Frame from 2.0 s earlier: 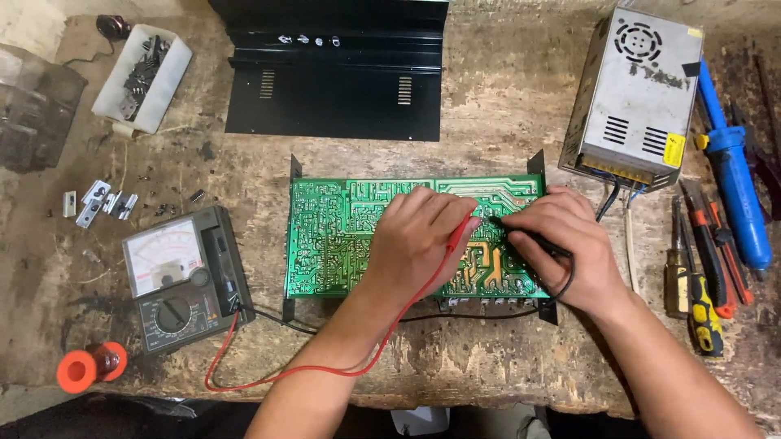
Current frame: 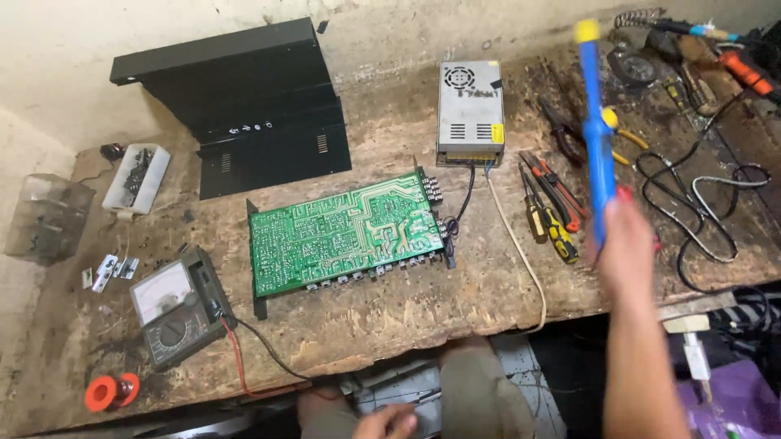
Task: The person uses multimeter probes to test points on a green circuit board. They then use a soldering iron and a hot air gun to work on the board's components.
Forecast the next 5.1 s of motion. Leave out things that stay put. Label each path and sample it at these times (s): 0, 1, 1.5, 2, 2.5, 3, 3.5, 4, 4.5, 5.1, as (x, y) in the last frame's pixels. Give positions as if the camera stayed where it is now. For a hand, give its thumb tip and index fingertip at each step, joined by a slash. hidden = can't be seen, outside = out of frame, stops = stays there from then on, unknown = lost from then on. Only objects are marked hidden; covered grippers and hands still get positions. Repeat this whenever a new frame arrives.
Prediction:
blue and yellow desoldering pump: (597, 140) (451, 329) (315, 333) (258, 334) (232, 174) (271, 155) (270, 154) (278, 154) stops
black and teal soldering iron: (683, 28) (683, 28) (683, 28) (567, 143) (464, 244) (560, 232) (498, 243) (441, 253) (435, 253) (434, 255)
right hand: (611, 202)/(593, 227) (498, 291)/(429, 324) (725, 60)/(715, 49) unknown

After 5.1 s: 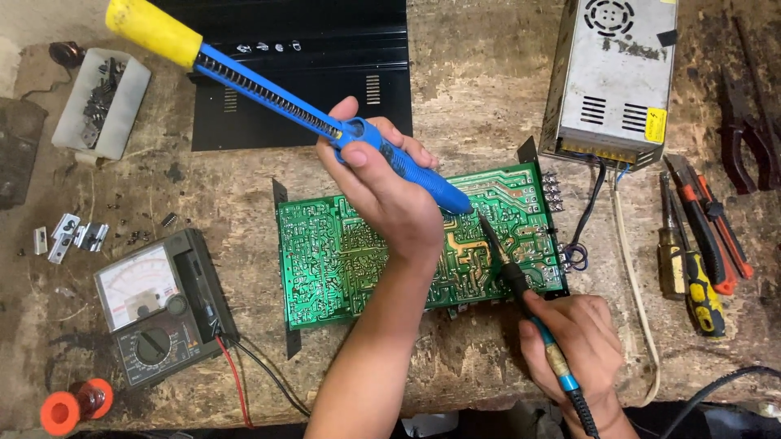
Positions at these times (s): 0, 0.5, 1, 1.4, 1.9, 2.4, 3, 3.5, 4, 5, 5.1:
blue and yellow desoldering pump: (332, 130) (336, 134) (343, 138) (342, 152) outside outside (294, 142) (308, 157) (317, 156) (332, 159) (333, 160)
black and teal soldering iron: (533, 310) (534, 311) (533, 310) (541, 317) outside (608, 421) (554, 316) (538, 303) (542, 310) stops
left hand: (348, 149)/(358, 107) (355, 151)/(361, 111) (359, 157)/(367, 114) (366, 163)/(370, 135) outside outside/(518, 415) (289, 175)/(303, 111) (310, 189)/(321, 126) (323, 182)/(332, 130) (337, 188)/(343, 132) (341, 189)/(348, 135)
right hand: (525, 319)/(531, 303) (527, 321)/(531, 301) (524, 321)/(529, 303) (537, 327)/(537, 305) outside/(771, 336) outside/(583, 389) (545, 317)/(542, 296) (535, 307)/(534, 295) (541, 319)/(538, 299) stops

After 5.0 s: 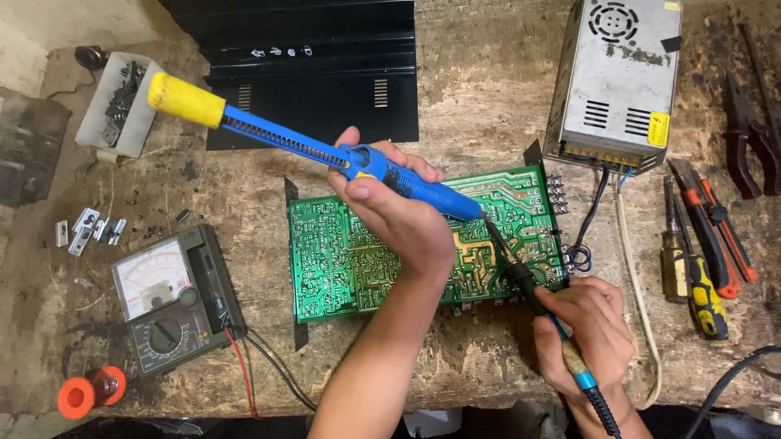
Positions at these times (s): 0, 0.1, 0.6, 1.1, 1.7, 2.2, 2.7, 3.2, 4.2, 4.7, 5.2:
blue and yellow desoldering pump: (344, 160) (345, 160) (268, 187) outside (489, 353) (303, 136) (314, 136) (322, 134) (339, 149) (285, 158) outside
black and teal soldering iron: (543, 310) (543, 310) (593, 324) (695, 415) (651, 272) (603, 251) (590, 251) (585, 252) (580, 263) (614, 270) (738, 370)
left hand: (349, 187)/(355, 134) (353, 188)/(360, 137) (279, 230)/(300, 153) outside (495, 422)/(482, 342) (287, 161)/(308, 106) (306, 161)/(325, 109) (316, 157)/(334, 110) (352, 165)/(358, 133) (278, 191)/(310, 128) outside
right hand: (541, 317)/(542, 302) (542, 317)/(541, 301) (602, 335)/(590, 306) outside/(670, 402) (650, 286)/(636, 245) (596, 247)/(591, 229) (581, 247)/(579, 229) (578, 246)/(573, 232) (572, 253)/(565, 249) (620, 270)/(605, 249) outside/(715, 328)

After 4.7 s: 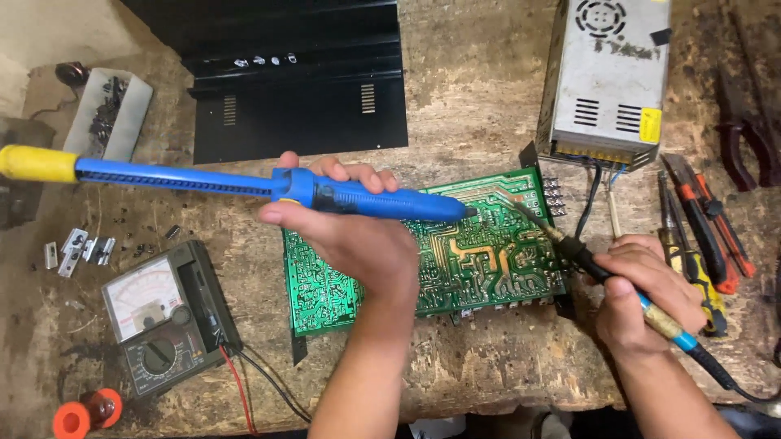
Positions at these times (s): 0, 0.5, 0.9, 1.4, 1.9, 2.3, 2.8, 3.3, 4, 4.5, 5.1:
blue and yellow desoldering pump: (269, 187) outside outside (342, 240) (297, 169) (321, 153) (327, 156) (331, 155) (330, 162) (320, 170) (329, 182)
black and teal soldering iron: (613, 283) (743, 393) outside (597, 354) (547, 338) (531, 325) (531, 328) (528, 327) stops
left hand: (262, 223)/(294, 152) outside outside (366, 307)/(403, 247) (295, 199)/(318, 138) (325, 189)/(346, 128) (326, 187)/(347, 130) (334, 186)/(354, 132) (334, 191)/(351, 139) (323, 205)/(344, 144) (345, 216)/(355, 161)
right hand: (618, 284)/(602, 261) outside/(718, 349) outside (597, 356)/(590, 318) (552, 355)/(543, 325) (539, 344)/(529, 316) (538, 343)/(528, 319) (536, 343)/(527, 322) (535, 340)/(522, 315) stops

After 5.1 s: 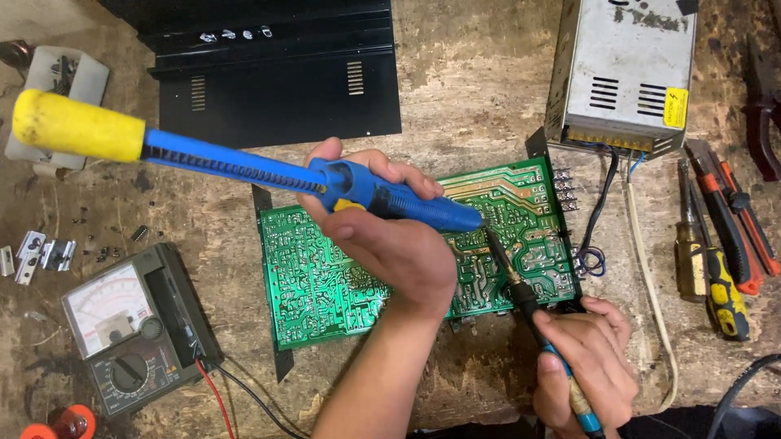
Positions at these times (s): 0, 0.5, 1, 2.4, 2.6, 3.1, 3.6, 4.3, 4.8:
blue and yellow desoldering pump: (311, 180) (280, 176) outside (285, 173) (280, 175) (300, 185) (303, 188) (245, 230) outside
black and teal soldering iron: (543, 337) (553, 345) (742, 369) (549, 353) (547, 351) (546, 357) (547, 361) (583, 382) outside
left hand: (330, 225)/(343, 151) (318, 212)/(332, 154) outside (278, 228)/(307, 132) (282, 232)/(308, 134) (297, 242)/(323, 143) (301, 246)/(325, 149) (266, 283)/(299, 181) outside
right hand: (554, 353)/(536, 322) (568, 365)/(550, 332) outside/(748, 358) (554, 374)/(544, 338) (552, 372)/(542, 335) (551, 380)/(543, 344) (552, 384)/(543, 347) (596, 412)/(583, 359) outside/(673, 425)

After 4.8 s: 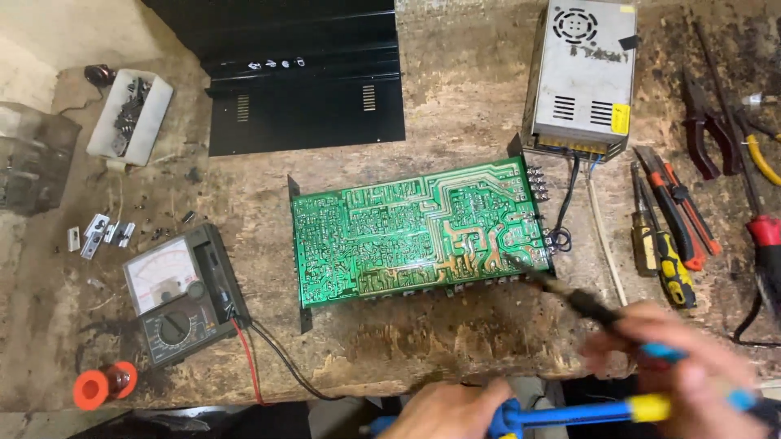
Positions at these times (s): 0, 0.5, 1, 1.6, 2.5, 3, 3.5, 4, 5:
blue and yellow desoldering pump: (525, 417) (495, 318) (312, 154) (327, 160) (328, 165) (316, 170) (499, 293) (484, 406) (312, 160)
black and teal soldering iron: (641, 341) (657, 283) (524, 282) (522, 287) (522, 290) (521, 286) (689, 308) (547, 344) (544, 255)
left hand: (505, 432)/(510, 391) (500, 371)/(492, 311) (304, 184)/(322, 130) (327, 189)/(337, 138) (329, 197)/(339, 144) (339, 188)/(349, 155) (494, 361)/(485, 295) (544, 398)/(535, 365) (309, 193)/(333, 134)
right hand: (672, 381)/(610, 340) (660, 309)/(648, 258) (526, 291)/(523, 273) (521, 294)/(519, 278) (519, 297)/(519, 279) (522, 297)/(521, 278) (690, 292)/(652, 280) (584, 384)/(536, 340) (540, 255)/(536, 246)

